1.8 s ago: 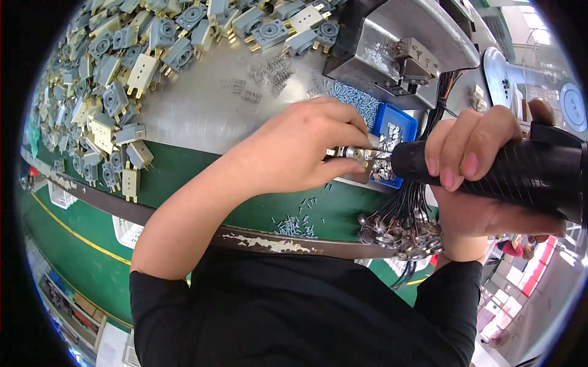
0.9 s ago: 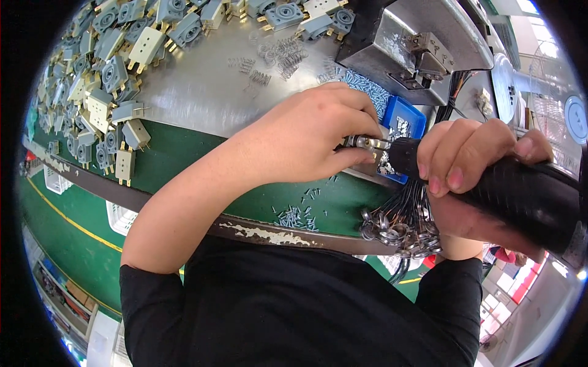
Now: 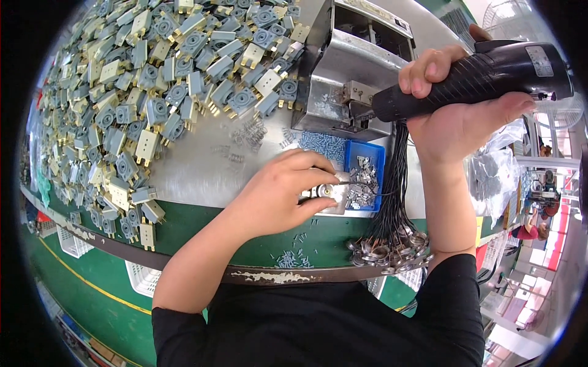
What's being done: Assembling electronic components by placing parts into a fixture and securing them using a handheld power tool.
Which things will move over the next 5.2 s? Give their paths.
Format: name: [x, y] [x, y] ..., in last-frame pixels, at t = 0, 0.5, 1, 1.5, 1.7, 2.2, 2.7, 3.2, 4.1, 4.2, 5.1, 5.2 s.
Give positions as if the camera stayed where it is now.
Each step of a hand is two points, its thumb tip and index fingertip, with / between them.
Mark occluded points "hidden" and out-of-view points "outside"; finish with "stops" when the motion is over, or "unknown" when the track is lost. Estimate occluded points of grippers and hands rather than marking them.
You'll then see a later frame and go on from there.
black electric screwdriver: [473, 80] [468, 74] [468, 132] [437, 163] [432, 163] [412, 181] [444, 175] [441, 99] [438, 89] stops
thermostat assembly with metal disc and black lead: [320, 191] [315, 192] [310, 194] [300, 200] [297, 199] [301, 198] [307, 200] [328, 225] [336, 205] [333, 200] [442, 88] hidden
right hand: [542, 115]/[447, 16] [540, 112]/[442, 18] [552, 192]/[453, 27] [505, 241]/[408, 55] [499, 244]/[402, 60] [469, 281]/[381, 135] [524, 263]/[429, 36] [478, 142]/[411, 50] [330, 206]/[340, 182] [328, 206]/[339, 180] [448, 81]/[444, 90] [456, 82]/[457, 89]

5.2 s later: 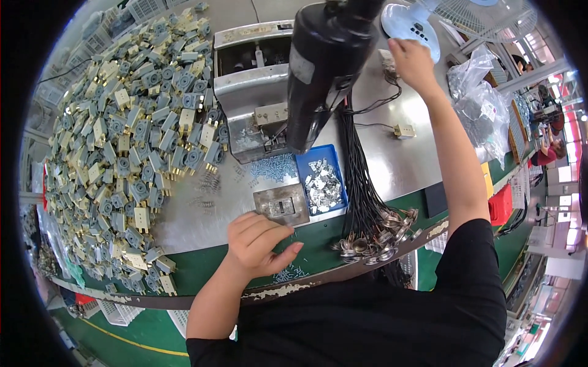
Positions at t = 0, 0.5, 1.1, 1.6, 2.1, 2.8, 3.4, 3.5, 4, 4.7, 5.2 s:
metal sensor disc with black lead: hidden hidden [391, 220] [389, 224] [413, 216] [407, 221] [401, 231] [401, 232] [394, 234] [387, 213] [311, 208]
left hand: [299, 239]/[288, 229] [311, 255]/[302, 247] [362, 254]/[359, 227] [361, 247]/[357, 225] [356, 248]/[361, 218] [368, 238]/[359, 216] [358, 244]/[350, 225] [355, 243]/[350, 225] [353, 240]/[355, 217] [376, 223]/[375, 181] [300, 219]/[295, 193]
right hand: [390, 43]/[398, 48] [348, 160]/[365, 159] [361, 170]/[376, 177] [369, 166]/[377, 172] [374, 181]/[376, 175] [381, 177]/[382, 176] [374, 192]/[375, 186] [374, 193]/[376, 188] [368, 212]/[370, 202] [399, 177]/[397, 171] [328, 206]/[315, 195]

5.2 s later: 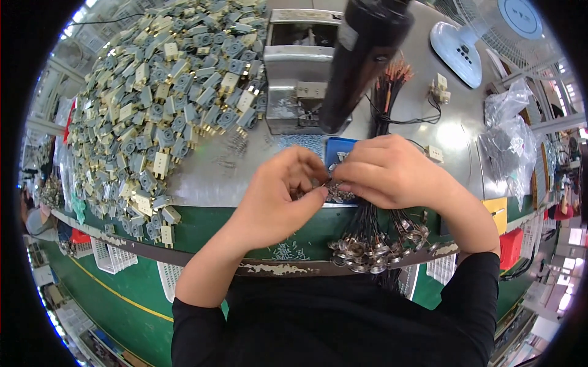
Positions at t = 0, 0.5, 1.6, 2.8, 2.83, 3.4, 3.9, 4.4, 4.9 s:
metal sensor disc with black lead: [331, 187] [287, 173] [306, 196] [297, 176] [297, 176] [301, 160] [303, 166] [302, 158] [351, 202]
left hand: [318, 196]/[319, 170] [294, 184]/[290, 160] [308, 216]/[313, 186] [297, 179]/[294, 171] [295, 178]/[294, 171] [303, 161]/[302, 154] [307, 175]/[312, 166] [306, 165]/[309, 158] [254, 118]/[241, 109]
right hand: [348, 189]/[338, 173] [324, 180]/[316, 173] [326, 195]/[331, 184] [318, 173]/[316, 162] [319, 173]/[315, 161] [329, 165]/[313, 154] [330, 180]/[307, 154] [332, 164]/[310, 145] [361, 184]/[358, 169]

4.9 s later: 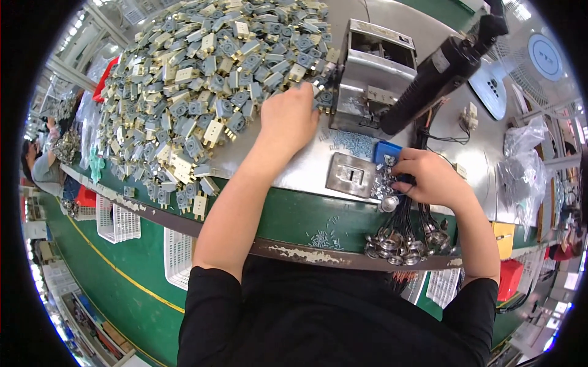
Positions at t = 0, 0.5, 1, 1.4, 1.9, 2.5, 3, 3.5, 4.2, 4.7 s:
metal sensor disc with black lead: [390, 203] [381, 203] [397, 185] [403, 183] [404, 187] [407, 187] [407, 184] [395, 197] [400, 199] [381, 168]
gray switch housing with brass terminals: [308, 92] [306, 118] [322, 146] [315, 149] [362, 177] [353, 177] stops
small coil spring: hidden hidden hidden hidden hidden [288, 148] [281, 155] [352, 155] [356, 171] hidden
left hand: [314, 112]/[304, 101] [297, 120]/[306, 98] [308, 137]/[319, 116] [288, 125]/[312, 141] [375, 188]/[355, 164] [351, 186]/[359, 167] [278, 166]/[279, 155] [345, 159]/[355, 148] [352, 173]/[358, 164] [355, 186]/[358, 173]
right hand: [401, 188]/[400, 174] [398, 185]/[399, 180] [405, 169]/[406, 160] [407, 165]/[408, 159] [409, 168]/[409, 161] [411, 168]/[408, 160] [418, 171]/[401, 162] [412, 192]/[403, 185] [412, 196]/[412, 189] [394, 167]/[391, 165]

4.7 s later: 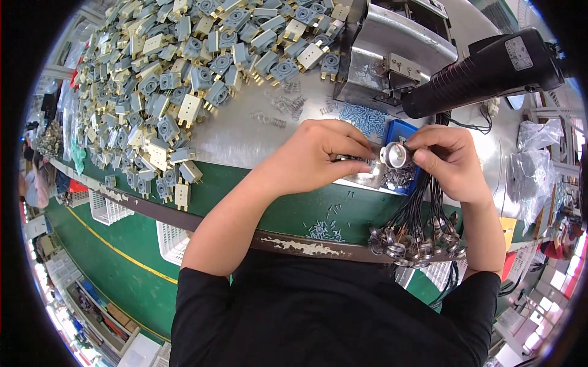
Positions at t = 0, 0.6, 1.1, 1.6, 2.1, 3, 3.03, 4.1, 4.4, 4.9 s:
black electric screwdriver: [482, 73] [482, 73] [482, 73] [482, 73] [482, 73] [482, 73] [482, 73] [482, 73] [483, 77] [485, 47]
metal sensor disc with black lead: [395, 155] [381, 143] [362, 161] [365, 163] [364, 161] [365, 159] [365, 159] [363, 161] stops
gray switch housing with brass terminals: [360, 160] [368, 144] [353, 160] [355, 161] [354, 160] [355, 159] [354, 159] [353, 161] [352, 161] [355, 165]
left hand: [362, 173]/[366, 157] [378, 164]/[387, 125] [359, 174]/[369, 150] [362, 173]/[371, 153] [358, 175]/[369, 152] [366, 171]/[372, 151] [366, 171]/[372, 151] [360, 173]/[371, 153] [362, 173]/[372, 155] [358, 177]/[373, 158]
right hand: [411, 156]/[407, 151] [401, 148]/[397, 142] [393, 172]/[384, 163] [393, 175]/[383, 164] [398, 168]/[386, 158] [399, 156]/[390, 143] [398, 157]/[389, 143] [467, 148]/[488, 133] [541, 114]/[463, 30] [547, 48]/outside

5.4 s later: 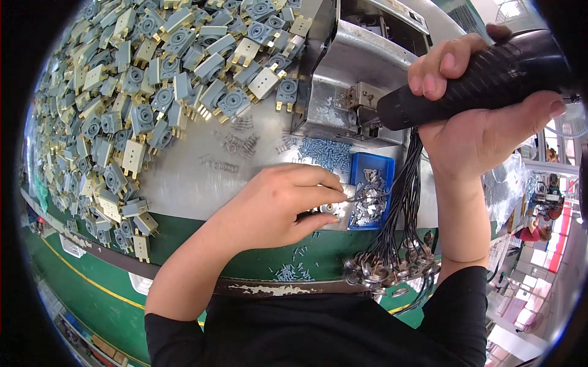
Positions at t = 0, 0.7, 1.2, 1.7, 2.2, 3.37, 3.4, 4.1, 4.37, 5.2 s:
black electric screwdriver: [478, 83] [447, 220] [441, 231] [433, 239] [433, 240] [496, 80] [498, 79] [468, 191] [436, 196] [407, 231]
right hand: [568, 124]/[462, 4] [530, 292]/[458, 95] [501, 328]/[480, 145] [480, 334]/[471, 208] [478, 323]/[464, 201] [566, 135]/[471, 9] [568, 133]/[469, 7] [558, 272]/[481, 34] [525, 299]/[440, 53] [483, 321]/[417, 163]

